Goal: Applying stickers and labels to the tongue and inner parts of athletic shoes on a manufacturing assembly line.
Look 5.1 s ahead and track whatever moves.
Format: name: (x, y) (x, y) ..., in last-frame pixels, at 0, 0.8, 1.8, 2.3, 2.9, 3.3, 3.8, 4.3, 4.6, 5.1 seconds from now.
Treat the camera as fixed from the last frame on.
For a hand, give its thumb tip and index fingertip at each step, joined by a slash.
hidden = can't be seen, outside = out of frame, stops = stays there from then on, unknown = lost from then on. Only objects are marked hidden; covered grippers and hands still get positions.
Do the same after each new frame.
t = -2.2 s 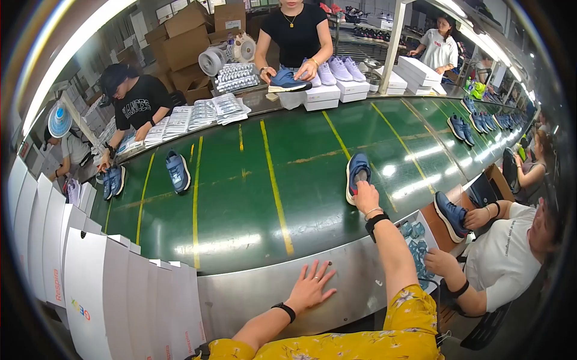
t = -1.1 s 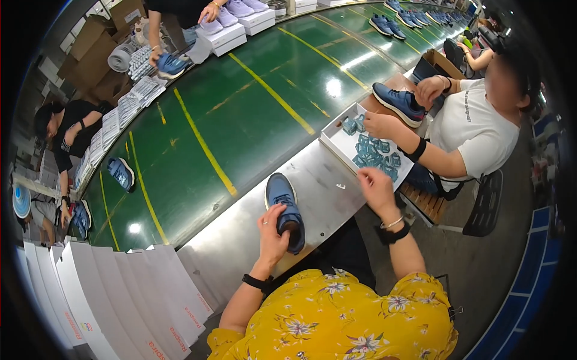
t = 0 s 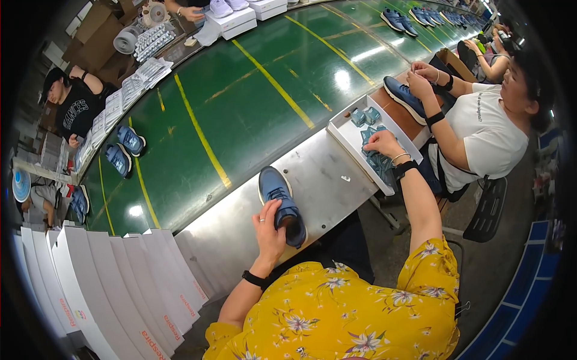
blue sneaker with strap: (282, 206) (290, 218) stops
small teal lace tag: (370, 144) (313, 171) (280, 185) (273, 188) (278, 200) stops
left hand: (282, 226)/(281, 204) (296, 202)/(291, 187) (278, 187)/(275, 179) (270, 193)/(267, 185) (273, 203)/(275, 198) (277, 204)/(276, 200) stops
right hand: (365, 148)/(371, 147) (316, 165)/(314, 161) (305, 187)/(303, 180) (284, 189)/(280, 181) (289, 198)/(276, 188) (289, 201)/(284, 187) (290, 202)/(289, 190) (290, 201)/(289, 192) stops

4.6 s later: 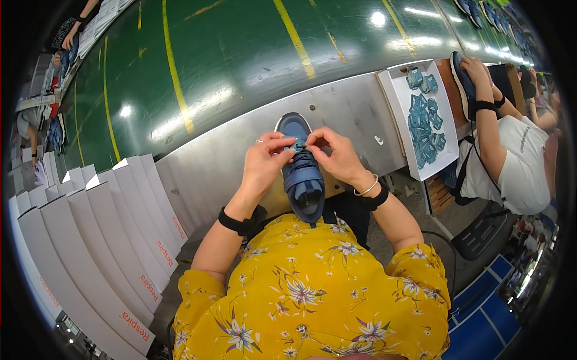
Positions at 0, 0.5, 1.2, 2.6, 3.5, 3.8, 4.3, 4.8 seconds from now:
left hand: (291, 152)/(295, 140) (292, 149)/(292, 138) (291, 148)/(294, 140) (292, 149)/(291, 148) (286, 149)/(282, 141) (285, 146)/(278, 139) (288, 150)/(281, 140) (268, 144)/(267, 135)
right hand: (310, 149)/(310, 142) (311, 148)/(311, 142) (311, 150)/(310, 142) (307, 153)/(306, 147) (305, 154)/(301, 146) (306, 156)/(300, 148) (304, 154)/(301, 149) (331, 154)/(327, 148)

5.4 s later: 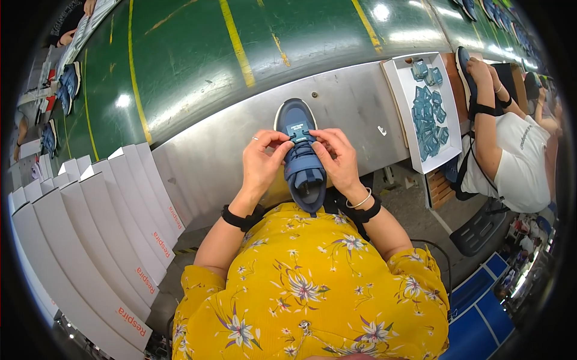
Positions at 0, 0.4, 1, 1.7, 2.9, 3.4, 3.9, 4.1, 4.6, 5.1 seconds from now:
blue sneaker with strap: (302, 157) (302, 157) (301, 157) outside outside stops
small teal lace tag: (298, 131) (299, 131) (297, 136) outside outside stops
left hand: (290, 143)/(288, 138) (289, 144)/(288, 140) (294, 112)/(287, 108) outside (315, 116)/(316, 119) (318, 105)/(316, 112) (318, 100)/(314, 104) (319, 99)/(313, 103) (305, 110)/(302, 115) (301, 142)/(293, 141)
right hand: (315, 146)/(312, 133) (318, 144)/(315, 133) (345, 139)/(341, 134) (343, 142)/(341, 138) (336, 136)/(335, 134) (335, 131)/(334, 128) (332, 128)/(331, 127) (332, 124)/(332, 125) outside outside

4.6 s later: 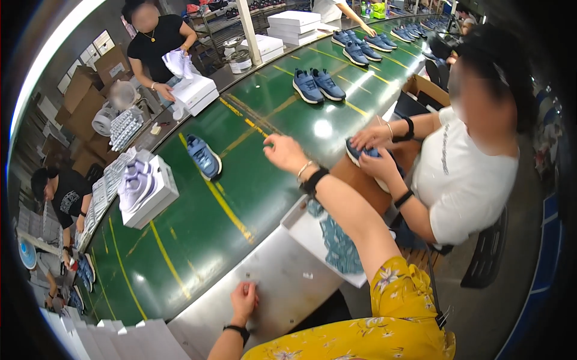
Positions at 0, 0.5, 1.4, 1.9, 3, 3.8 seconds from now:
blue sneaker with strap: (328, 85) (328, 85) (238, 196) (267, 314) (273, 307) (282, 318)
blue sneaker with strap: (307, 86) (307, 86) (232, 162) (239, 297) (232, 315) (232, 315)
left hand: (254, 284)/(254, 288) (264, 306)/(260, 307) (239, 282)/(253, 288) (243, 316)/(223, 303) (266, 322)/(260, 305) (267, 317)/(264, 311)
right hand: (266, 149)/(268, 145) (297, 91)/(304, 72) (252, 206)/(235, 201) (284, 308)/(266, 312) (344, 217)/(348, 215) (287, 313)/(271, 315)

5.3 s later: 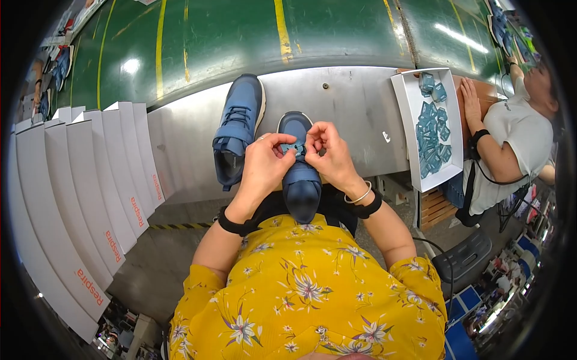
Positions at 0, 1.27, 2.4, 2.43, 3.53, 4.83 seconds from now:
small teal lace tag: (294, 148) (297, 143) (301, 137) stops
left hand: (292, 151)/(292, 140) (289, 142)/(293, 136) (290, 145)/(288, 139) (290, 146)/(289, 140) (293, 145)/(290, 135) (290, 142)/(281, 133)
right hand: (307, 148)/(310, 131) (303, 151)/(306, 142) (303, 152)/(305, 145) (303, 152)/(305, 145) (306, 149)/(307, 143) (306, 152)/(303, 145)

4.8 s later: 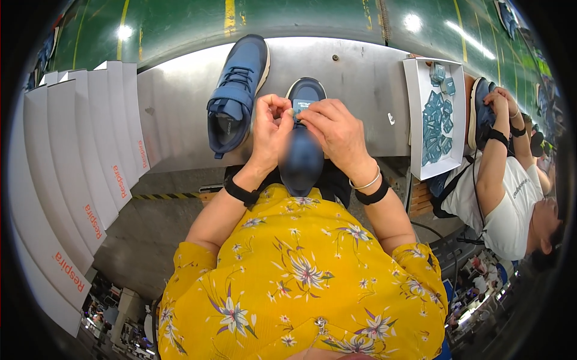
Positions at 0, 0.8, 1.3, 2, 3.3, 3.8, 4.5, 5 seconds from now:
small teal lace tag: hidden hidden hidden hidden (429, 138) (305, 98) (302, 105) (300, 106)
left hand: (291, 111)/(283, 101) (291, 112)/(280, 100) (290, 118)/(291, 107) (290, 117)/(290, 107) (294, 163)/(291, 112) (299, 162)/(289, 112) (302, 162)/(292, 111) (304, 162)/(292, 109)
right hand: (309, 123)/(307, 115) (309, 124)/(304, 117) (310, 125)/(306, 119) (322, 127)/(324, 118) (435, 135)/(437, 134) (314, 103)/(306, 91) (312, 107)/(306, 97) (313, 107)/(305, 98)

